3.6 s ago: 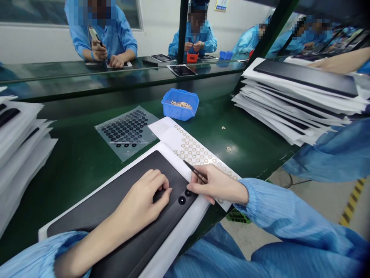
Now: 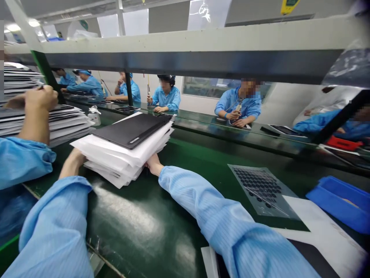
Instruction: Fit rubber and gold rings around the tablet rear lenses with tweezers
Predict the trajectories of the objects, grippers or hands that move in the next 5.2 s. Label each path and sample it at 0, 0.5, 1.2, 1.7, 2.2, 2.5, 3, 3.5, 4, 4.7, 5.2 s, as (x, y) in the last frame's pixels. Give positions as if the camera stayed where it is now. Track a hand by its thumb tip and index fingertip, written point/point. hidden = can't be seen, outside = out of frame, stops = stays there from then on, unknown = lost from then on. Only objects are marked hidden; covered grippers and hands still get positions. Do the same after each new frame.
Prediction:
black tweezers: hidden (216, 178) outside outside outside outside outside outside outside hidden outside
stack of tablets in white foam sleeves: (126, 151) (135, 146) stops
white sheet of gold rings: (327, 232) (360, 267) outside outside outside stops

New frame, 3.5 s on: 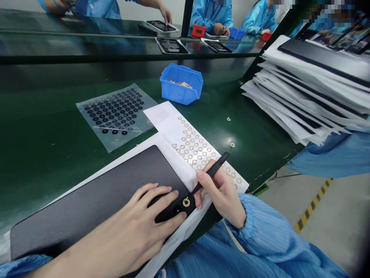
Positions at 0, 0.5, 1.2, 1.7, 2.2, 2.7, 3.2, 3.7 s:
black tweezers: (210, 173) (218, 181) (225, 189) (214, 166) (211, 176) (210, 178) (213, 149) (196, 50)
small gold ring: (186, 202) (186, 202) (186, 202) (186, 202) (186, 202) (186, 202) (185, 176) (186, 68)
left hand: (169, 231)/(186, 217) (175, 225)/(188, 205) (175, 220)/(180, 206) (174, 222)/(183, 203) (174, 222)/(182, 205) (173, 223)/(182, 206) (173, 223)/(182, 206) (172, 226)/(180, 214)
right hand: (196, 172)/(202, 180) (198, 182)/(201, 188) (207, 195)/(207, 198) (199, 160)/(206, 168) (200, 175)/(203, 179) (196, 177)/(201, 183) (198, 145)/(208, 152) (187, 57)/(188, 53)

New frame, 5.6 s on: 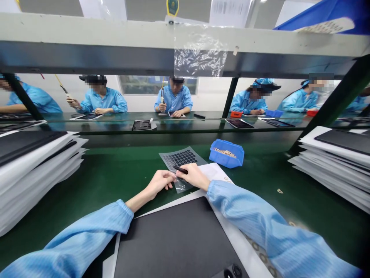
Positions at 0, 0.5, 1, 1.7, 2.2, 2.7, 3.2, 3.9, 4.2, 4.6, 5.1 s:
black tweezers: (182, 170) (184, 169) (246, 241) (252, 257) (296, 261) (279, 264) (278, 269) (277, 269) (276, 262) (277, 264) (280, 263)
left hand: (177, 174)/(176, 177) (178, 178)/(176, 181) (197, 205)/(191, 211) (219, 272)/outside (211, 273)/(242, 277) (215, 276)/(245, 277) (215, 275)/outside outside (216, 276)/(242, 277) (216, 277)/outside outside
right hand: (176, 173)/(178, 179) (181, 173)/(181, 177) (237, 262)/(238, 266) (243, 274)/outside (286, 239)/(269, 268) (254, 256)/(252, 259) (249, 256)/(249, 262) (248, 258)/(252, 267) (250, 256)/(251, 260) (249, 259)/(252, 261) (258, 259)/(258, 267)

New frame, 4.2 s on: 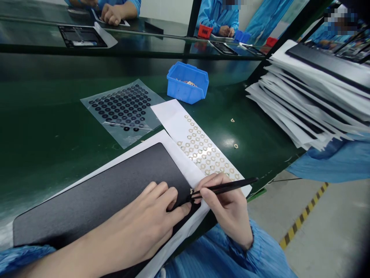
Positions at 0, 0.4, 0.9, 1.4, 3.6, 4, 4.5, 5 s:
black tweezers: (224, 188) (226, 189) (229, 189) (143, 113) (212, 114) (211, 115) (212, 160) (214, 156)
small black rubber ring: (190, 198) (190, 199) outside stops
left hand: (170, 215)/(194, 204) (170, 215)/(195, 205) (170, 217)/(179, 217) (172, 221)/(173, 220) (133, 132)/(133, 117) (185, 152)/(189, 144) (176, 179)/(187, 169) (175, 204)/(190, 192)
right hand: (203, 188)/(203, 192) (202, 192)/(204, 193) (210, 192)/(209, 198) (124, 128)/(135, 131) (197, 112)/(202, 119) (197, 113)/(203, 119) (201, 160)/(201, 166) (200, 156)/(203, 164)

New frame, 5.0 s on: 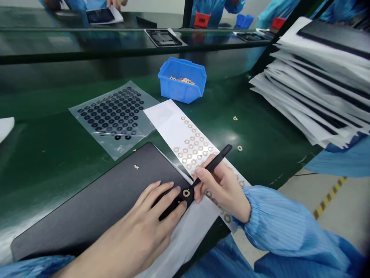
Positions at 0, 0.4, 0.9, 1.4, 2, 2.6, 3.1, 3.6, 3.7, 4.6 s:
black tweezers: (212, 166) (213, 166) (221, 173) (221, 176) (256, 113) (167, 55) (136, 122) (132, 121) stops
clear sheet of black rubber rings: (113, 117) (113, 117) (113, 117) (113, 117) (113, 117) (113, 117) (113, 117) (112, 117) (113, 117) (104, 119)
left hand: (170, 221)/(187, 205) (170, 219)/(187, 205) (177, 219)/(190, 197) (177, 215)/(190, 195) (173, 212)/(180, 195) (89, 139)/(88, 147) (101, 146)/(105, 166) (121, 141)/(122, 144) (121, 142)/(123, 144) (124, 143)/(120, 152)
right hand: (195, 168)/(200, 174) (195, 169)/(201, 175) (200, 178)/(201, 180) (201, 182)/(201, 183) (226, 117)/(227, 124) (161, 68)/(164, 73) (131, 129)/(138, 131) (127, 125)/(135, 132) (130, 124)/(134, 130) (120, 130)/(127, 137)

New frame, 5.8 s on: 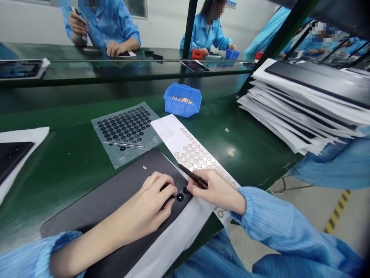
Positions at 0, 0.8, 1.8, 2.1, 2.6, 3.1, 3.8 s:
black tweezers: (193, 176) (213, 179) (213, 178) (213, 177) (211, 175) (211, 173) (210, 155)
left hand: (171, 198)/(176, 201) (165, 200)/(188, 192) (165, 200)/(186, 192) (165, 200)/(186, 192) (166, 199)/(187, 192) (167, 200)/(187, 192) (170, 198)/(176, 200)
right hand: (191, 188)/(193, 191) (194, 180)/(196, 183) (192, 181)/(195, 184) (192, 181)/(195, 185) (191, 181)/(195, 185) (190, 177)/(194, 182) (189, 163)/(194, 168)

